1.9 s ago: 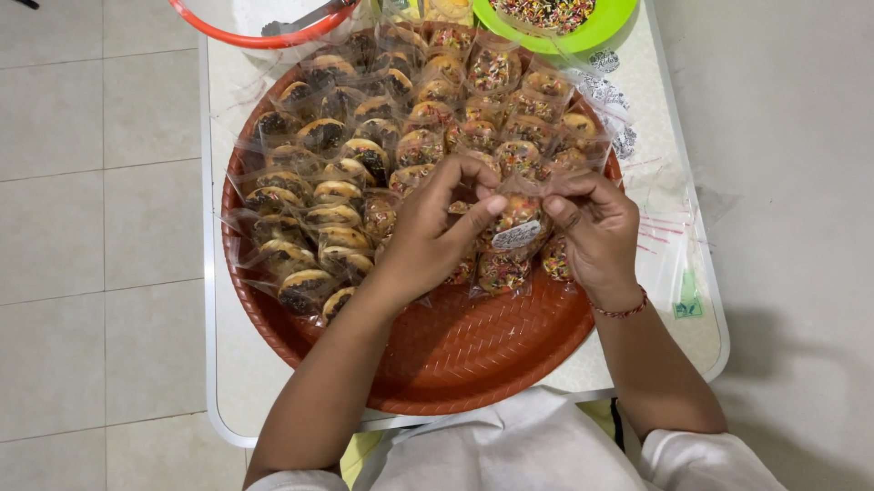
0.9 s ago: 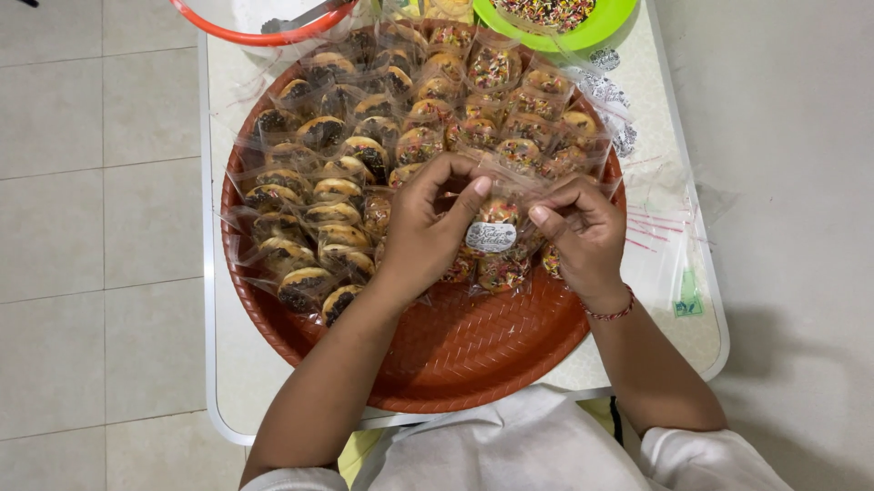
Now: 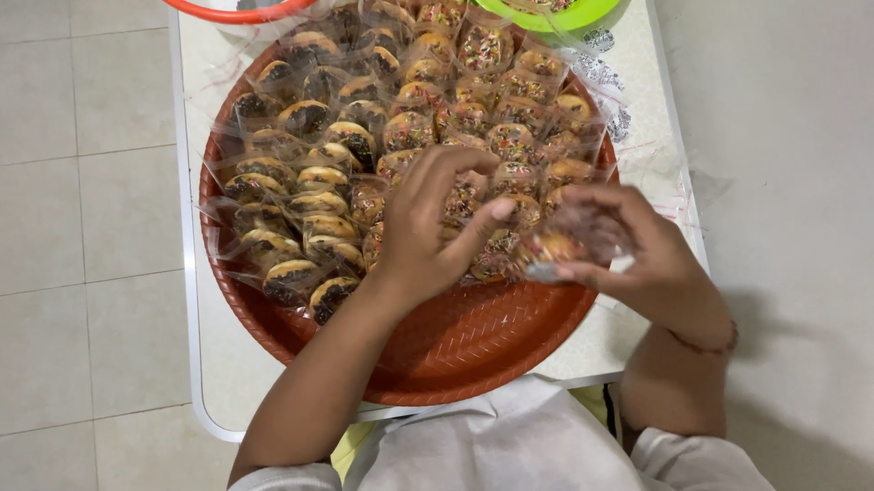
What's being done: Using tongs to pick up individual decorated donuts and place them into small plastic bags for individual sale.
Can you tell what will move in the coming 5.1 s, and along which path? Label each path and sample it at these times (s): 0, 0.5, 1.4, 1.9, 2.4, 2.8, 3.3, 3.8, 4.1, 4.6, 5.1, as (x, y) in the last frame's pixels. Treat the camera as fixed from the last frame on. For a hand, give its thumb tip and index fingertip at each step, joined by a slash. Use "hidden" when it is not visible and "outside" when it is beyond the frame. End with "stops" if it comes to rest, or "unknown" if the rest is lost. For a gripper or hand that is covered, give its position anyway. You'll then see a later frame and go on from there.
bagged sprinkle donut with label: (554, 252) (539, 275) stops
bagged sprinkle donut: (553, 243) (553, 243) (553, 243) (521, 189) (475, 185) (458, 178) (469, 191) (448, 187) (457, 193) (459, 190) (465, 192)
small white printed label: hidden hidden hidden hidden hidden hidden hidden (625, 91) (640, 95) (656, 90) (659, 96)
left hand: (505, 201)/(495, 165) (502, 198)/(501, 168) (500, 198)/(499, 167) (532, 248)/(504, 154) (495, 216)/(468, 157) (488, 195)/(441, 146) (501, 217)/(463, 164) (477, 208)/(439, 164) (482, 214)/(443, 164) (479, 208)/(446, 164) (488, 208)/(459, 165)
right hand: (555, 278)/(565, 200) (545, 292)/(549, 253) (585, 227)/(595, 223) (583, 171)/(596, 161) (599, 177)/(630, 138) (657, 122)/(645, 114) (622, 100)/(620, 98) (646, 86)/(641, 78) (666, 92)/(660, 89) (682, 95)/(677, 91) (680, 93)/(671, 100)

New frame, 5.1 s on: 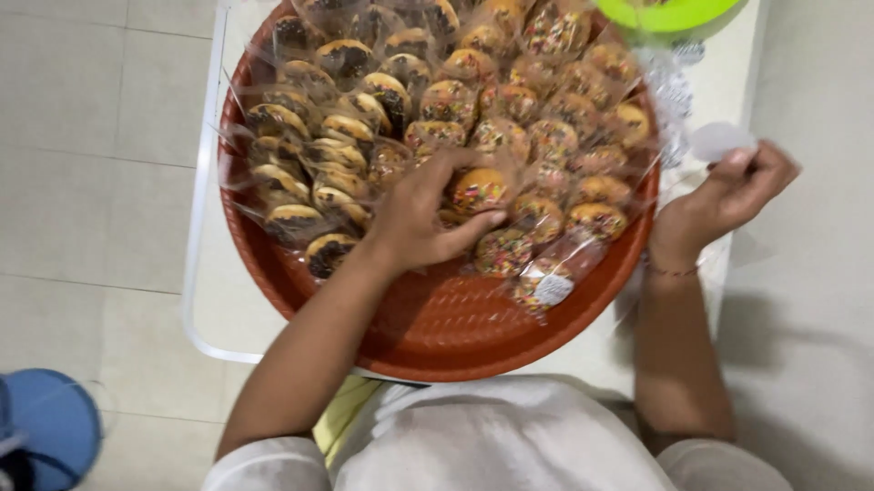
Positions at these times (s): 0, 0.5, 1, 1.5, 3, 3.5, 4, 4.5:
bagged sprinkle donut: (479, 191) (545, 273) (528, 255) (517, 234) (488, 227) (482, 226) (478, 232) (454, 221)
small white printed label: (722, 142) (686, 103) (662, 140) (673, 147) (731, 134) (681, 146) (727, 141) (553, 195)
left hand: (500, 213)/(482, 159) (536, 289)/(540, 254) (531, 274)/(523, 232) (522, 253)/(510, 209) (514, 245)/(481, 196) (512, 248)/(476, 195) (493, 269)/(478, 186) (458, 266)/(463, 193)
right hand: (747, 147)/(735, 150) (711, 108)/(701, 116) (692, 145)/(690, 151) (705, 154)/(699, 157) (765, 140)/(753, 146) (684, 135)/(696, 146) (731, 151)/(728, 140) (562, 206)/(589, 181)

